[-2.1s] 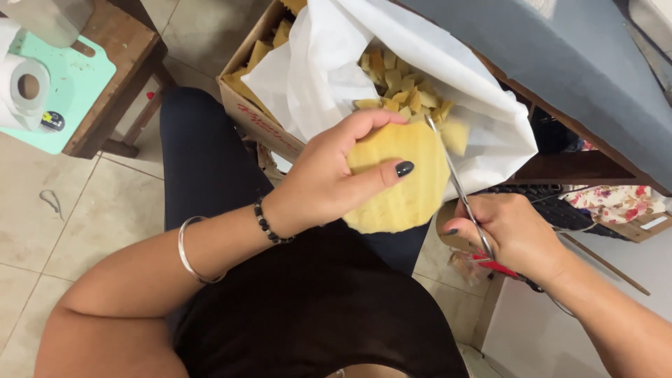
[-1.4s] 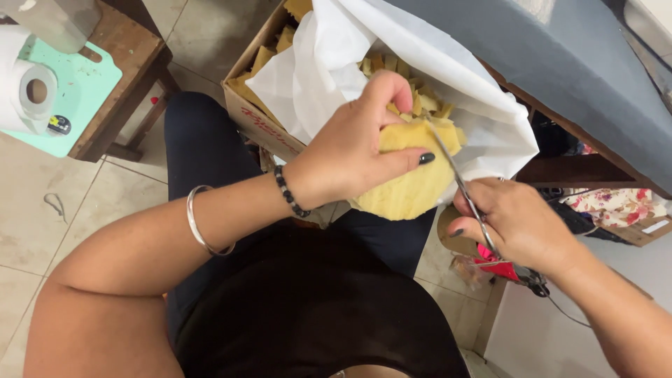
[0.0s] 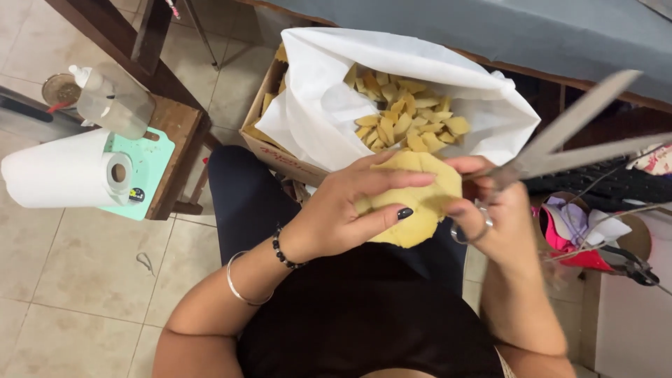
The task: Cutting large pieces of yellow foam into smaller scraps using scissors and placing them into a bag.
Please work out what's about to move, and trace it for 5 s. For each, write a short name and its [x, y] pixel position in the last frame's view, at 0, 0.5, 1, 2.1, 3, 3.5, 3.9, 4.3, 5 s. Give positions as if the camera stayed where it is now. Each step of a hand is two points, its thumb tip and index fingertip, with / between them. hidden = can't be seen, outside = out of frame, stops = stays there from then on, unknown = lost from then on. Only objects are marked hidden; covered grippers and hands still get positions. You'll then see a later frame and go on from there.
large metal scissors: [514, 170] [453, 200] [447, 190] [478, 178] [463, 184] [446, 185] [459, 181] [450, 186] [462, 180]
round yellow foam piece: [412, 197] [404, 172] [396, 168] [386, 168] [404, 176] [403, 199] [397, 181] [394, 174] [392, 173]
left hand: [403, 208]/[428, 179] [399, 182]/[413, 154] [390, 173]/[397, 149] [386, 163]/[376, 120] [400, 167]/[391, 128] [405, 185]/[400, 117] [405, 164]/[386, 97] [402, 166]/[382, 105] [396, 164]/[379, 110]
right hand: [452, 205]/[444, 171] [437, 244]/[459, 215] [438, 228]/[458, 229] [473, 225]/[496, 222] [455, 223]/[478, 220] [446, 235]/[467, 191] [458, 220]/[479, 217] [453, 237]/[477, 196] [456, 218]/[475, 215]

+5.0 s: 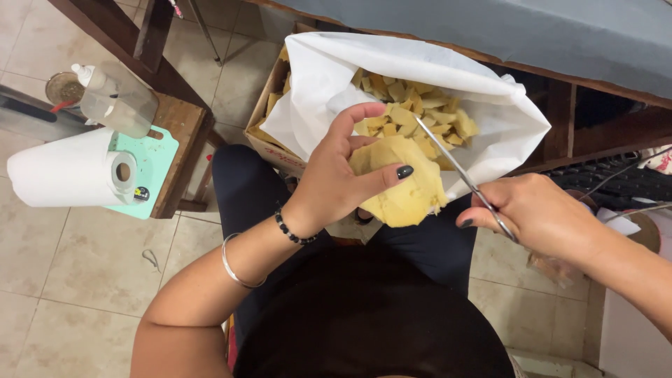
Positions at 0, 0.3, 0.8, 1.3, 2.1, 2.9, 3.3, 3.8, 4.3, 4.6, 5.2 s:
large metal scissors: [470, 184] [487, 191] [458, 193] [481, 183] [459, 199] [462, 195] [477, 188] [458, 199] [479, 187] [462, 201] [477, 184]
round yellow foam piece: [399, 181] [392, 170] [410, 186] [398, 166] [401, 178] [407, 183] [396, 170] [406, 184] [401, 175] [408, 180] [382, 158]
left hand: [404, 172]/[386, 114] [393, 166]/[365, 146] [411, 178]/[380, 159] [396, 159]/[377, 138] [403, 181]/[385, 142] [411, 181]/[367, 162] [392, 162]/[392, 130] [411, 184]/[382, 160] [396, 179]/[378, 132] [405, 183]/[400, 150] [388, 173]/[374, 131]
right hand: [464, 223]/[483, 219] [471, 234]/[492, 208] [452, 238]/[485, 216] [472, 219]/[492, 221] [453, 238]/[475, 235] [455, 243]/[483, 221] [470, 227]/[488, 234] [450, 246]/[484, 222] [476, 225]/[493, 232] [457, 256]/[483, 226] [480, 221]/[477, 243]

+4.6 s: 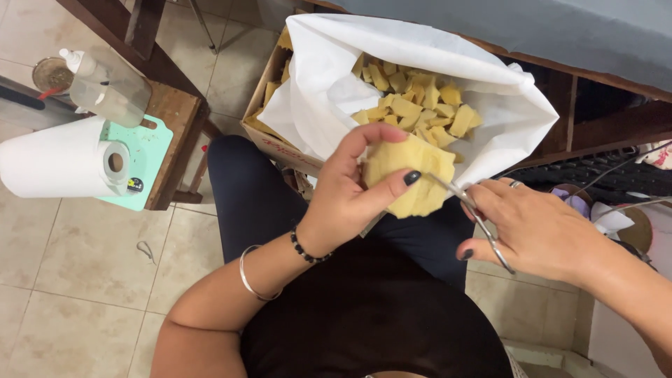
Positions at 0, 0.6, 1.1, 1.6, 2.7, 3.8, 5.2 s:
large metal scissors: [462, 196] [478, 180] [523, 205] [528, 207] [452, 189] [483, 181] [486, 172]
round yellow foam piece: [410, 175] [383, 152] [448, 210] [446, 174] [404, 158] [419, 170] [424, 164]
left hand: [407, 178]/[401, 143] [389, 167]/[376, 124] [415, 229]/[433, 249] [432, 203]/[444, 178] [405, 176]/[412, 150] [429, 179]/[398, 142] [434, 166]/[409, 129]
right hand: [456, 251]/[482, 221] [480, 217]/[477, 238] [463, 224]/[459, 193] [509, 266]/[476, 244] [437, 222]/[444, 239] [474, 223]/[487, 228] [478, 216]/[505, 200]

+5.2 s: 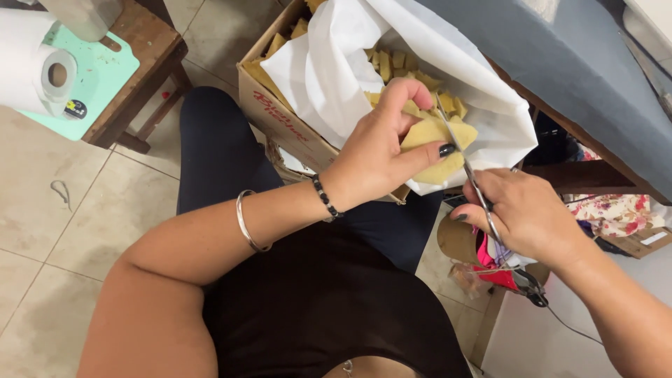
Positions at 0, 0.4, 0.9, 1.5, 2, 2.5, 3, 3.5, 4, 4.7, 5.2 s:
large metal scissors: [470, 176] [479, 178] [470, 177] [476, 193] [471, 181] [466, 182] [473, 181] [458, 183] [473, 183] [461, 183] [453, 186]
round yellow foam piece: [435, 149] [419, 138] [443, 153] [438, 146] [424, 141] [439, 140] [418, 132] [431, 147] [438, 123] [437, 147] [449, 147]
left hand: [443, 153]/[430, 112] [421, 145]/[433, 107] [444, 160]/[425, 110] [432, 152]/[419, 116] [420, 149]/[420, 120] [433, 148]/[413, 122] [413, 141]/[420, 106] [432, 146]/[396, 115] [430, 131]/[422, 104] [418, 154]/[426, 133] [431, 153]/[435, 143]
right hand: [457, 213]/[478, 206] [466, 211]/[482, 219] [457, 215]/[478, 207] [461, 224]/[482, 210] [456, 212]/[485, 218] [453, 216]/[473, 206] [464, 216]/[479, 219] [451, 216]/[468, 216] [466, 218]/[473, 219] [453, 216]/[458, 234] [448, 231]/[461, 226]

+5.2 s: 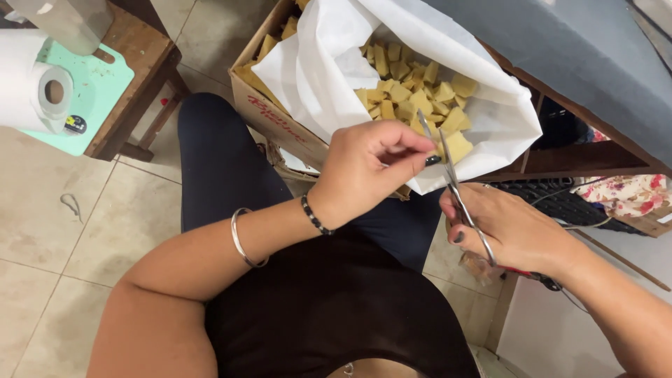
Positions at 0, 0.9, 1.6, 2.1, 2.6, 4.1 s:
large metal scissors: [454, 185] [567, 201] [596, 217] [588, 218] [572, 217] hidden
white fabric bag: [400, 82] [400, 82] [432, 109] [426, 116] [434, 119] [435, 114]
left hand: [427, 155]/[431, 145] [422, 122]/[410, 139] [359, 128]/[391, 128] [352, 130]/[377, 136] [383, 241]/[397, 233] [290, 56]/[298, 43]
right hand: [450, 232]/[463, 225] [536, 192]/[534, 174] [534, 196]/[555, 204] [526, 198]/[549, 208] [550, 177]/[557, 192] [573, 170]/[577, 146]

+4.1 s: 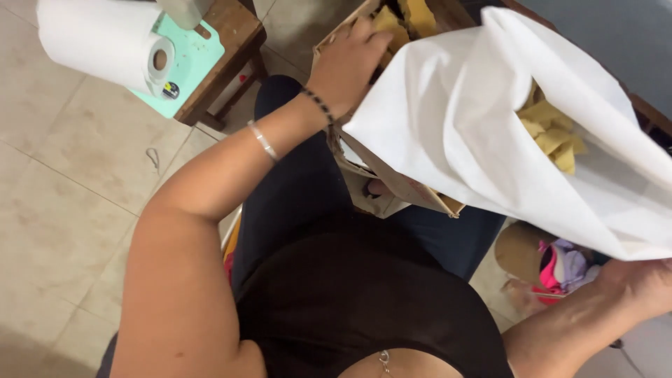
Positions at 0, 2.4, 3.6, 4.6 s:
large metal scissors: hidden [655, 263] outside [586, 193]
white fabric bag: [520, 131] [539, 172] [501, 149] [518, 135]
long yellow foam sheet: [391, 29] hidden outside outside
right hand: outside [665, 212]/outside [644, 240]/outside [569, 210]/[614, 182]

